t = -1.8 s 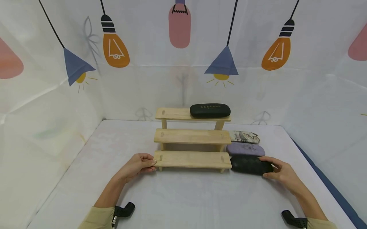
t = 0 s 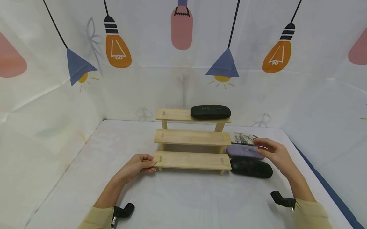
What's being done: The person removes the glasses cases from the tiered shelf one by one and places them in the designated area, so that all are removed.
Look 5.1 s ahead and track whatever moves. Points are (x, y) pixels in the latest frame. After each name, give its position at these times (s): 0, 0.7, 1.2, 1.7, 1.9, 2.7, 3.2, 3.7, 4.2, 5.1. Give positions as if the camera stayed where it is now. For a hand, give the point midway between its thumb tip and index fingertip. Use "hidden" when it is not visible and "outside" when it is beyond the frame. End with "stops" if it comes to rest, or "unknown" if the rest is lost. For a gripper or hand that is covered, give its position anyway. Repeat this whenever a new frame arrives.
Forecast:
black glasses case with gold lettering: (210, 112) (210, 112) (210, 112) (210, 112) (210, 112) (210, 112) (211, 113) (211, 113) (213, 112) (218, 114)
right hand: (258, 147) (248, 131) (240, 124) (233, 115) (231, 113) (223, 111) (221, 111) (221, 113) (223, 112) (230, 114)

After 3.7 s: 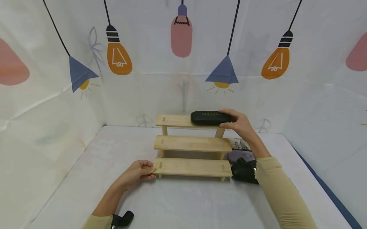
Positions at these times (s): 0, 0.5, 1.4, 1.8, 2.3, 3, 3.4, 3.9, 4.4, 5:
black glasses case with gold lettering: (211, 118) (213, 117) (218, 119) (220, 123) (223, 129) (229, 139) (232, 145) (244, 148) (250, 157) (257, 169)
right hand: (221, 118) (223, 117) (230, 119) (232, 124) (236, 130) (242, 141) (246, 147) (258, 151) (265, 159) (272, 171)

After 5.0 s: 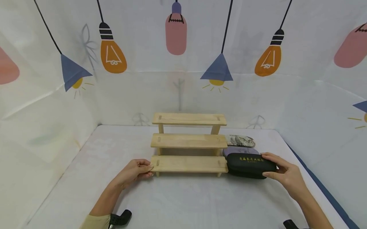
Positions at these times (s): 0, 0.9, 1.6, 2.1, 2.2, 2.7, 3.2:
black glasses case with gold lettering: (251, 163) (253, 181) (254, 185) stops
right hand: (266, 165) (267, 183) (266, 188) stops

